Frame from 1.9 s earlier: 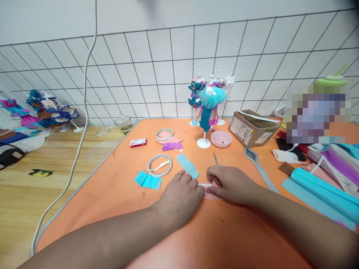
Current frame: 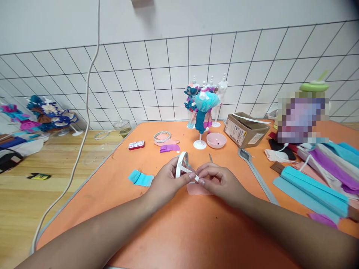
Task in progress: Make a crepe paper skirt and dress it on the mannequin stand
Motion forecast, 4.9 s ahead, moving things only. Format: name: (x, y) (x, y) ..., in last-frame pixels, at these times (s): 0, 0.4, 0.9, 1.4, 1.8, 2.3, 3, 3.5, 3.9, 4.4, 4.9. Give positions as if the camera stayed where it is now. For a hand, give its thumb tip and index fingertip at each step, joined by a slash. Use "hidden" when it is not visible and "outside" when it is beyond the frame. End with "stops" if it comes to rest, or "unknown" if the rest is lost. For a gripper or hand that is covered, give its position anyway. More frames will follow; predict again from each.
pink crepe paper strip: (201, 190) (201, 190) (201, 190) (201, 190) (201, 190) (201, 190) (210, 190) stops
white double-sided tape roll: (182, 166) (178, 164) (154, 146) (162, 156) (168, 169) (164, 166) stops
left hand: (197, 174)/(191, 169) (194, 170)/(181, 168) (164, 144)/(160, 146) (171, 161)/(168, 166) (174, 162)/(175, 157) (166, 152)/(169, 146) (204, 202)/(204, 197) (204, 201)/(203, 197) (206, 201)/(203, 198) (204, 205)/(207, 193) (204, 207)/(208, 194)
right hand: (198, 181)/(197, 184) (202, 178)/(204, 183) (209, 185)/(211, 191) (212, 180)/(206, 173) (208, 177)/(202, 170) (211, 174)/(211, 174) (211, 179)/(208, 177) (212, 179)/(208, 178) (211, 180)/(207, 177) (216, 183)/(216, 179) (216, 181)/(219, 178)

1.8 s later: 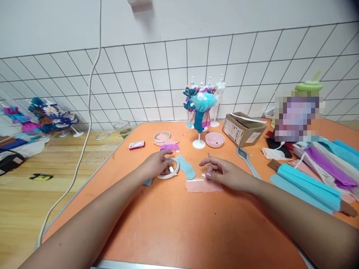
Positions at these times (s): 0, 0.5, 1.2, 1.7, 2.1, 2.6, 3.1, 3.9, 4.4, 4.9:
pink crepe paper strip: (204, 186) (204, 186) (209, 187) (209, 188) (209, 188) (210, 187) (210, 187) (204, 183) (205, 185) (203, 171)
left hand: (173, 161)/(174, 156) (166, 151)/(169, 145) (202, 199)/(203, 195) (203, 198)/(202, 195) (205, 198)/(202, 195) (203, 201)/(206, 191) (203, 204)/(206, 192) (196, 180)/(201, 169) (201, 183)/(197, 186) (192, 176)/(189, 179)
right hand: (206, 175)/(201, 168) (209, 172)/(209, 172) (209, 178)/(207, 176) (211, 178)/(207, 176) (210, 178)/(206, 175) (215, 181)/(214, 177) (215, 179)/(217, 176) (216, 178)/(218, 178) (208, 182)/(201, 167) (215, 165)/(211, 153)

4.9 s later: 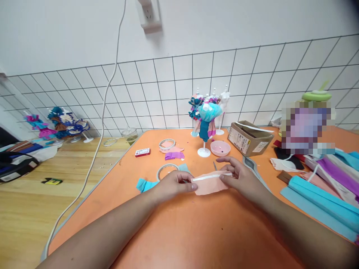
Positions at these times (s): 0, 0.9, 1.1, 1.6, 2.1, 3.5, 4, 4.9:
pink crepe paper strip: (210, 183) (211, 201) (211, 201) (208, 196) (209, 196) (210, 204) (211, 201) (206, 192)
left hand: (198, 187)/(195, 189) (209, 198)/(216, 204) (210, 197)/(218, 203) (207, 194)/(212, 202) (207, 192)/(211, 201) (209, 198)/(212, 209) (210, 194)/(214, 202) (199, 189)/(201, 196)
right hand: (221, 175)/(217, 163) (213, 194)/(209, 197) (213, 195)/(210, 199) (213, 196)/(206, 194) (213, 196)/(206, 194) (212, 199)/(210, 201) (212, 194)/(211, 194) (222, 172)/(223, 174)

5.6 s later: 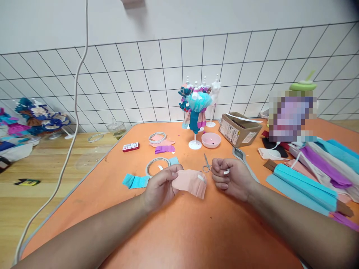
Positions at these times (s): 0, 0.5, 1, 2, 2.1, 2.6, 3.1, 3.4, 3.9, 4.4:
pink crepe paper strip: (191, 183) (189, 181) (202, 183) (205, 193) (204, 193) (196, 193) (196, 196) (196, 196) (196, 197) (189, 177)
white tape backing strip: hidden hidden (208, 175) (210, 178) (208, 180) (199, 184) (200, 187) (199, 187) (200, 188) (196, 179)
left hand: (177, 175)/(177, 181) (179, 176)/(180, 181) (181, 181)/(188, 176) (198, 188)/(201, 181) (201, 189)/(202, 185) (194, 184)/(190, 190) (193, 186)/(190, 192) (194, 187)/(189, 193) (193, 188)/(188, 194) (182, 171)/(179, 164)
right hand: (220, 171)/(221, 167) (205, 172)/(200, 174) (212, 174)/(216, 175) (205, 186)/(203, 175) (203, 186)/(202, 175) (208, 182)/(208, 185) (208, 186)/(207, 189) (208, 185)/(208, 188) (207, 187)/(207, 191) (202, 180)/(201, 185)

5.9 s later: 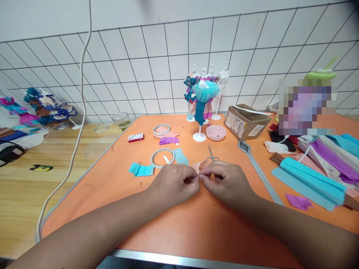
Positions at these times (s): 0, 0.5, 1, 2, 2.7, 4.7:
pink crepe paper strip: (199, 169) (202, 167) (203, 176) (207, 200) (196, 186) (196, 186)
white tape backing strip: hidden (199, 172) (197, 173) (195, 169) (203, 164) hidden
left hand: (193, 179)/(193, 186) (192, 179)/(193, 186) (190, 176)/(191, 181) (183, 167)/(182, 171) (192, 168)/(190, 173) (203, 218)/(215, 212)
right hand: (205, 176)/(201, 181) (205, 175)/(205, 180) (209, 171)/(210, 173) (214, 185)/(214, 183) (217, 179)/(218, 183) unknown

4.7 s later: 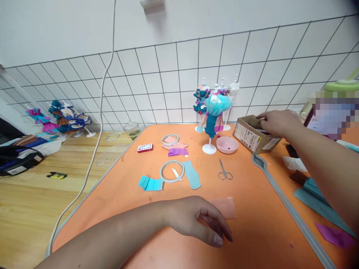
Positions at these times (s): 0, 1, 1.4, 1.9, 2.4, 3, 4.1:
pale blue crepe paper strip: (192, 175) (197, 179) (196, 165) (219, 180) (222, 195) (212, 195) (210, 197)
left hand: (223, 250)/(235, 242) (199, 186)/(203, 183) (195, 167)/(196, 168) (202, 172)/(211, 173) (210, 192)/(204, 191) (198, 200)/(196, 193) (192, 201)/(194, 190)

